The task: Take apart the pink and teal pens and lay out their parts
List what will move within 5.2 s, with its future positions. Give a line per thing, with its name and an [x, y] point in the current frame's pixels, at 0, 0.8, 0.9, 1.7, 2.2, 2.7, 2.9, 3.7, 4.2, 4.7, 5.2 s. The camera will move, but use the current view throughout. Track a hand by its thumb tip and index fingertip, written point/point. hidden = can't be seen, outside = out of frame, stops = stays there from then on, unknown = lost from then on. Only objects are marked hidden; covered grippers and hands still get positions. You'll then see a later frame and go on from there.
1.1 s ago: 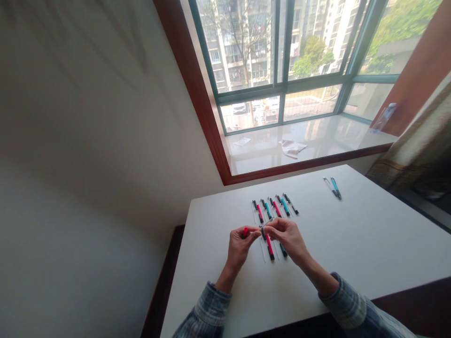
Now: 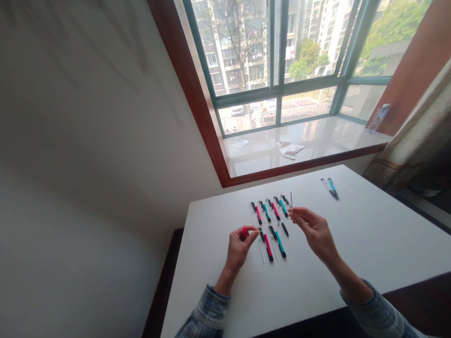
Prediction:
thin white ink refill: [292, 205] [307, 255] [308, 255] [305, 253] [296, 250] [288, 248] [286, 245] stops
right hand: [292, 216]/[288, 215] [327, 265]/[318, 266] [329, 267]/[321, 268] [323, 270]/[316, 272] [310, 269]/[305, 269] [295, 260]/[291, 257] [292, 256]/[289, 254] [289, 252]/[287, 251] [295, 236]/[291, 234] [291, 226]/[288, 228] [288, 226]/[286, 227]

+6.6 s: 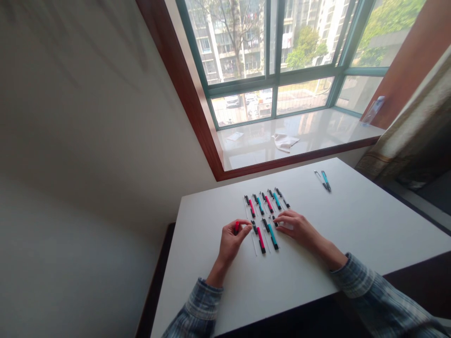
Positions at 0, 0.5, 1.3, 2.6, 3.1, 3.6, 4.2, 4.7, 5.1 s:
left hand: [253, 226]/[251, 226] [253, 226]/[252, 226] [253, 226]/[252, 228] [257, 230]/[256, 235] [256, 230]/[257, 237] [254, 230]/[254, 234] [253, 229]/[253, 233] [241, 221]/[247, 218] [248, 222]/[249, 220]
right hand: [277, 228]/[274, 224] [277, 227]/[273, 223] [277, 227]/[273, 222] [262, 235]/[257, 236] [262, 230]/[259, 231] [273, 224]/[272, 224] [271, 222]/[271, 225] [273, 218]/[273, 220] [266, 229]/[267, 231]

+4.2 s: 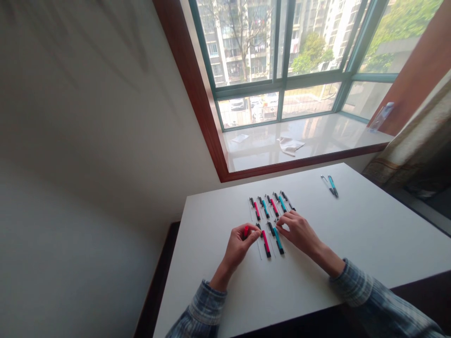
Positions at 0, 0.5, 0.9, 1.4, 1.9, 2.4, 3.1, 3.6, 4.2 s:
pink pen barrel: [246, 230] [248, 225] [253, 225] [263, 225] [270, 226] [289, 233] [298, 233] [291, 233] [290, 235]
left hand: [262, 231]/[261, 235] [250, 223]/[255, 220] [256, 225]/[257, 222] [261, 222]/[258, 217] [265, 223]/[263, 225] [285, 237]/[283, 235] [268, 229]/[266, 229] [264, 227]/[262, 229] [265, 227]/[262, 229]
right hand: [279, 225]/[279, 229] [281, 221]/[281, 223] [274, 232]/[275, 234] [271, 243]/[269, 239] [283, 230]/[281, 227] [300, 235]/[295, 230] [305, 244]/[295, 239] [299, 248]/[289, 242] [298, 248]/[289, 244]

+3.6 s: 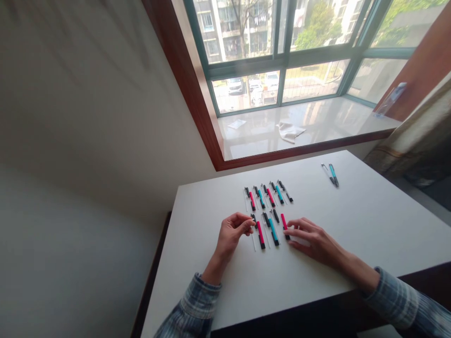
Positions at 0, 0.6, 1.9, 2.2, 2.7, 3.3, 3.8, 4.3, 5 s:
grey pen barrel: [328, 174] [328, 174] [328, 174] [328, 174] [328, 174] [328, 174] [328, 174] [324, 168] [277, 176]
left hand: [255, 221]/[253, 223] [256, 221]/[253, 223] [276, 202]/[272, 205] [264, 195]/[263, 197] [254, 191]/[253, 198] [253, 192]/[253, 197] [252, 191]/[253, 197] [252, 192]/[253, 199] [261, 200]/[253, 187]
right hand: [292, 241]/[283, 235] [292, 242]/[283, 237] [276, 204]/[273, 204] [281, 200]/[277, 202] [278, 212]/[275, 219] [278, 215]/[275, 221] [299, 178]/[294, 177] [326, 174]/[324, 167] [286, 180]/[281, 173]

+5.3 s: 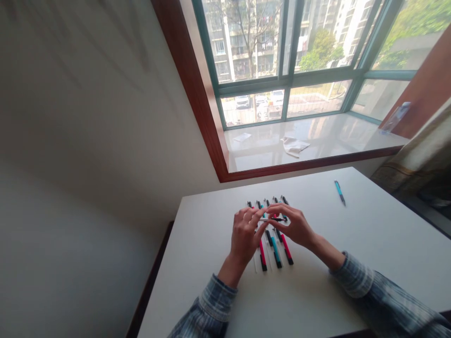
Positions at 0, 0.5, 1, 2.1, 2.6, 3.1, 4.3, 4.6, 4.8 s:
small silver pen tip: hidden hidden hidden [285, 207] [284, 207] [288, 199] [285, 225] stops
black pen grip section: [279, 220] [281, 214] [283, 216] [279, 213] [279, 213] [278, 213] [270, 206] stops
left hand: [267, 222]/[267, 211] [268, 220]/[269, 216] [272, 222]/[274, 220] [269, 221]/[272, 227] [269, 221]/[271, 230] [267, 220]/[270, 232] [263, 216]/[266, 224] stops
right hand: [270, 222]/[267, 213] [289, 204]/[298, 220] [284, 206]/[296, 222] [285, 209]/[283, 209] [285, 208]/[283, 202] [290, 205]/[289, 195] [286, 226]/[277, 221] [288, 224]/[280, 220] [289, 222]/[284, 217]

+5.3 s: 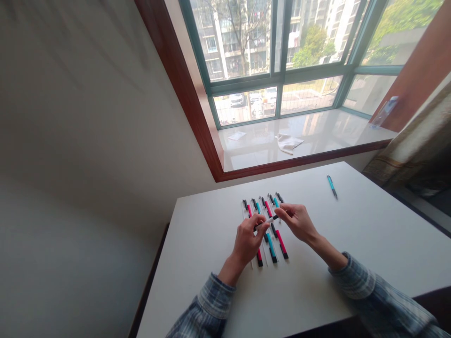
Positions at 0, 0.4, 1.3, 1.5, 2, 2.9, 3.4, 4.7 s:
grey pen barrel: [268, 221] [268, 221] [268, 220] [268, 221] [269, 221] [270, 222] [259, 216] [257, 215]
black pen grip section: [276, 217] [275, 217] [276, 214] [275, 212] [275, 214] [284, 203] [288, 213] [284, 227]
left hand: [269, 223]/[267, 226] [267, 222]/[268, 230] [268, 223]/[268, 229] [268, 223]/[269, 229] [269, 223]/[270, 229] [271, 226]/[271, 231] [259, 216]/[262, 221] [257, 216]/[259, 220]
right hand: [274, 210]/[290, 221] [274, 212]/[282, 219] [277, 215]/[274, 199] [279, 214]/[275, 196] [278, 214]/[275, 197] [288, 203]/[291, 183] [287, 217]/[286, 214] [290, 234]/[281, 204]

